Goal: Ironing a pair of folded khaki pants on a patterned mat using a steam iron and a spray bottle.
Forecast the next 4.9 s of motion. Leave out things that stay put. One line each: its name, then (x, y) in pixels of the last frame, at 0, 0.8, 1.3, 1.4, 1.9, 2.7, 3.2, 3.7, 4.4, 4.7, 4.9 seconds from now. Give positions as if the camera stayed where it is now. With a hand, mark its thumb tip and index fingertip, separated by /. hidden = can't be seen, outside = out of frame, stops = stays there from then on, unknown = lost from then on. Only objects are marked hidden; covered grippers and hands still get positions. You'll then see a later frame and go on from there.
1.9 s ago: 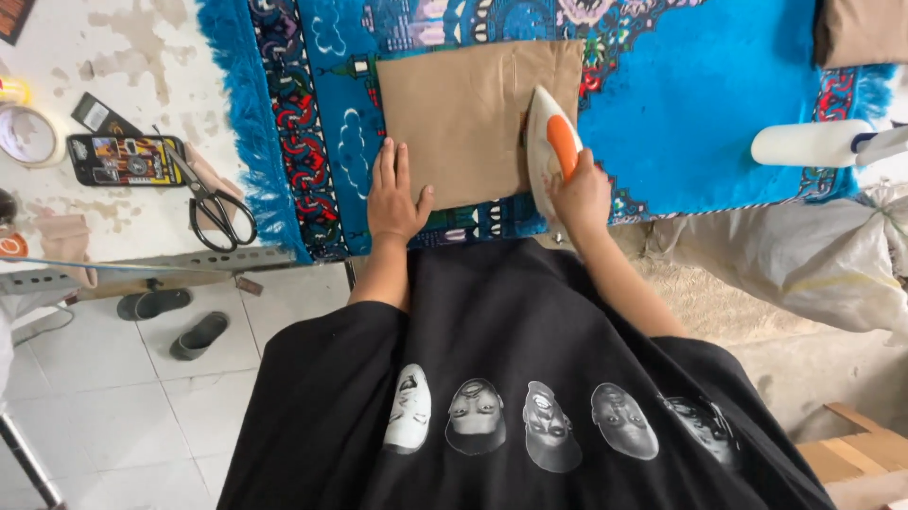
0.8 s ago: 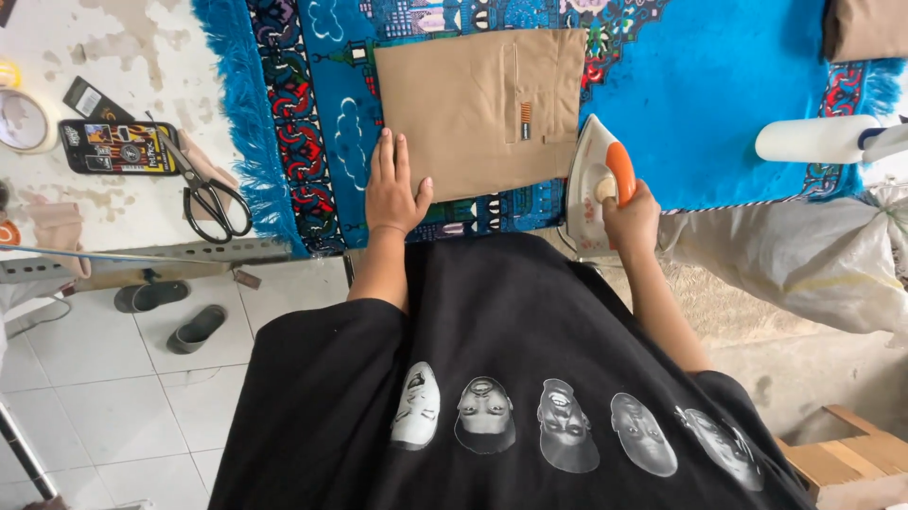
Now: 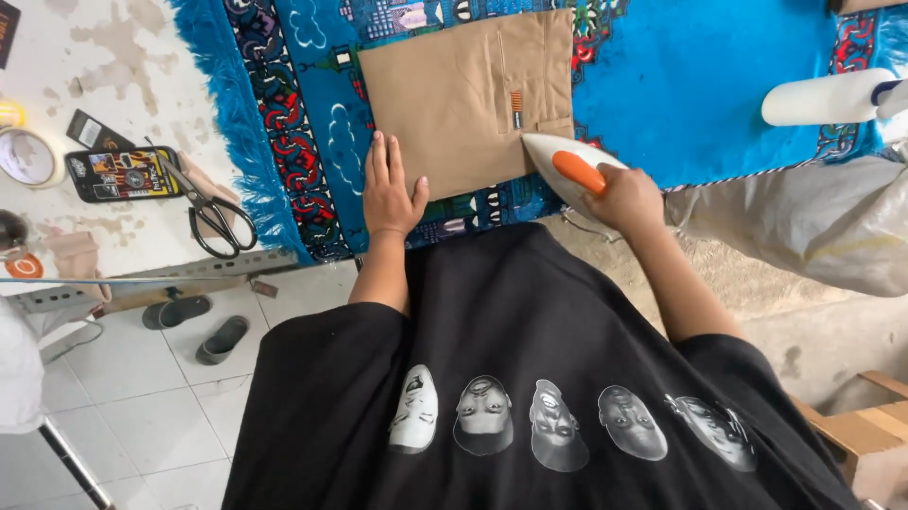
steam iron with orange handle: (576, 173) (566, 156) (592, 159) (579, 162) (596, 158) (605, 153) (534, 71) (561, 79) (582, 52) (592, 93) (622, 89)
right hand: (585, 197)/(598, 178) (588, 176)/(585, 160) (617, 180)/(611, 160) (600, 184)/(595, 164) (613, 176)/(614, 156) (619, 171)/(627, 152) (527, 42)/(553, 48) (555, 37)/(573, 49) (589, 5)/(605, 25) (602, 59)/(615, 74) (613, 59)/(638, 77)

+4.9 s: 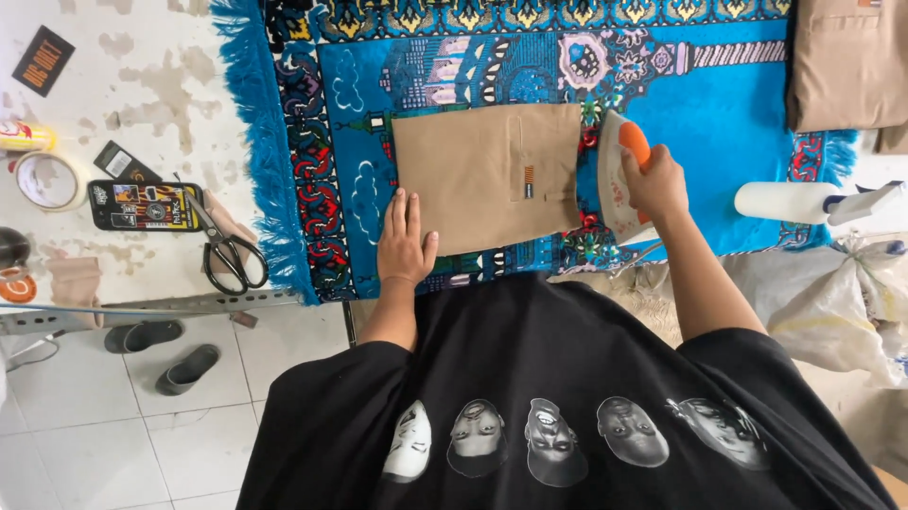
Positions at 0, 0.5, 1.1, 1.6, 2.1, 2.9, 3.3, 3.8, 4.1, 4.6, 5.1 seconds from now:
steam iron with orange handle: (626, 176) (571, 151) (583, 167) (591, 168) (561, 157) (566, 144) (575, 179) (577, 141) (578, 147) (595, 134) (591, 122)
right hand: (621, 151)/(639, 167) (571, 102)/(579, 111) (582, 126)/(597, 136) (595, 134)/(604, 144) (557, 113)/(569, 126) (570, 104)/(588, 122) (585, 166)/(595, 183) (574, 98)/(588, 117) (570, 107)/(581, 126) (576, 111)/(597, 107) (583, 117)/(596, 106)

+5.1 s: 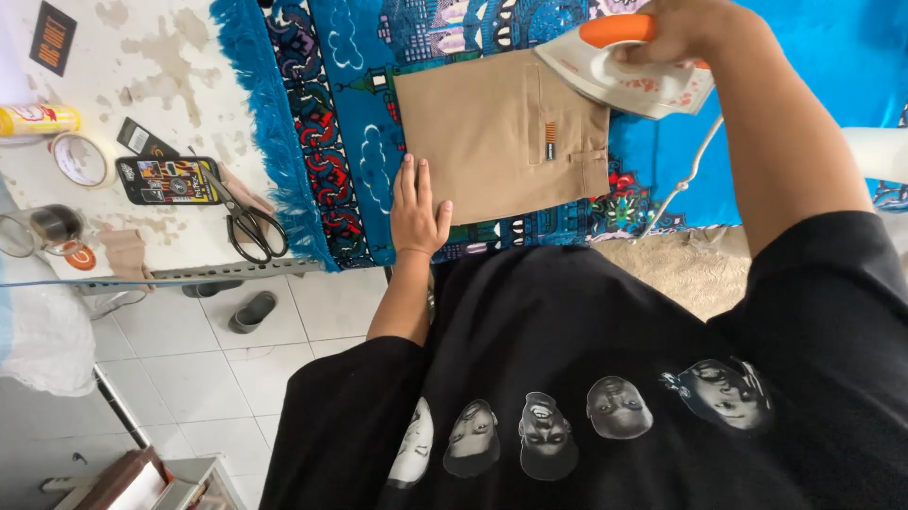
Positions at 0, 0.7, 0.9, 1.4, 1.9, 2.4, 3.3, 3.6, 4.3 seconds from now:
steam iron with orange handle: (629, 65) (606, 55) (657, 66) (651, 72) (623, 138) (644, 166) (726, 177) (729, 166) (729, 166)
folded khaki pants: (501, 136) (501, 136) (501, 136) (501, 136) (501, 136) (501, 136) (511, 145) (527, 148) (542, 224)
left hand: (449, 199)/(425, 161) (446, 201)/(425, 163) (447, 203)/(424, 164) (445, 200)/(424, 162) (444, 202)/(425, 162) (446, 201)/(424, 162) (452, 168)/(442, 147) (476, 198)/(460, 172) (420, 226)/(450, 225)
right hand: (620, 58)/(638, 41) (600, 45)/(620, 21) (654, 60)/(679, 39) (648, 62)/(678, 57) (636, 126)/(633, 133) (651, 135)/(672, 152) (677, 180)/(729, 187) (628, 223)/(653, 225) (558, 272)/(571, 251)

